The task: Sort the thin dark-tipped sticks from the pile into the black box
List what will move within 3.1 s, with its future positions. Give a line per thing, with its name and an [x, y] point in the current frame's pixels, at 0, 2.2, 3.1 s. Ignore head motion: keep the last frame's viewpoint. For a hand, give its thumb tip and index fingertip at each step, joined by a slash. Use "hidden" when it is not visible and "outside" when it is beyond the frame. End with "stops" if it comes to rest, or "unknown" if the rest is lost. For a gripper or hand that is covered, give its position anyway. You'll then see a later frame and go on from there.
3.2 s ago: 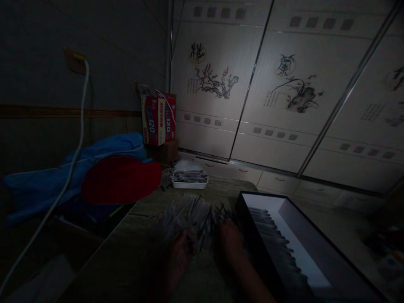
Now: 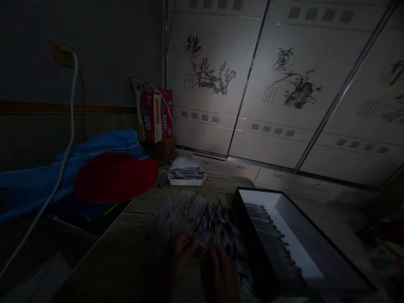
thin dark-tipped stick: [198, 242] [243, 223] [228, 233]
right hand: [210, 262]/[208, 254] [238, 244]/[233, 239] [230, 242]/[226, 238]

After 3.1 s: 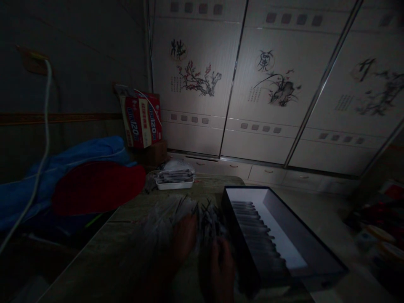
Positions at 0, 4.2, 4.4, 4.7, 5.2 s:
thin dark-tipped stick: [214, 233] [255, 224] [252, 221] hidden hidden
right hand: [215, 243]/[212, 238] [261, 234]/[262, 232] [267, 227]/[263, 230] [253, 217]/[248, 215] [184, 257]/[181, 248]

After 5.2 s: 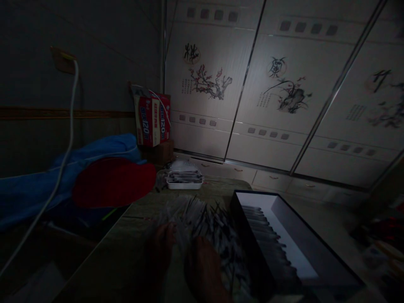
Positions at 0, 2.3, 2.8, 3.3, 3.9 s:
clear plastic sleeve: [180, 238] [203, 245] [195, 238] [188, 232] [192, 235]
left hand: [172, 225]/[177, 227] [196, 236]/[194, 237] [192, 234]/[191, 233] [188, 233]/[186, 231] [188, 230]/[189, 230]
right hand: [197, 256]/[193, 248] [224, 260]/[220, 258] [220, 257]/[221, 252] [224, 255]/[219, 254] [232, 261]/[228, 259]

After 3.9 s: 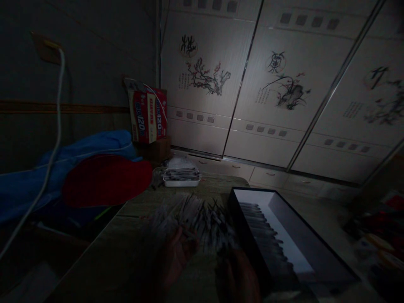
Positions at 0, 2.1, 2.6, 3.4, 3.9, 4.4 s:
left hand: [185, 228]/[185, 228] [187, 230]/[186, 230] [183, 230]/[182, 230] [189, 230]/[185, 233] [187, 231]/[188, 236] [191, 232]/[191, 236]
right hand: [229, 259]/[225, 257] [223, 248]/[219, 247] [226, 249]/[220, 244] [220, 249]/[212, 247] [202, 249]/[200, 245] [203, 248]/[200, 248]

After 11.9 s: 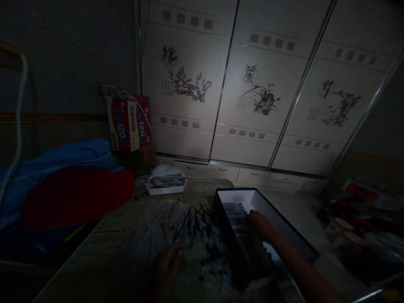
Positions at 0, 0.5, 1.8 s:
left hand: [181, 249]/[185, 249] [180, 249]/[184, 248] [148, 237]/[153, 235]
right hand: [245, 225]/[245, 219] [251, 214]/[246, 214] [175, 262]/[171, 256]

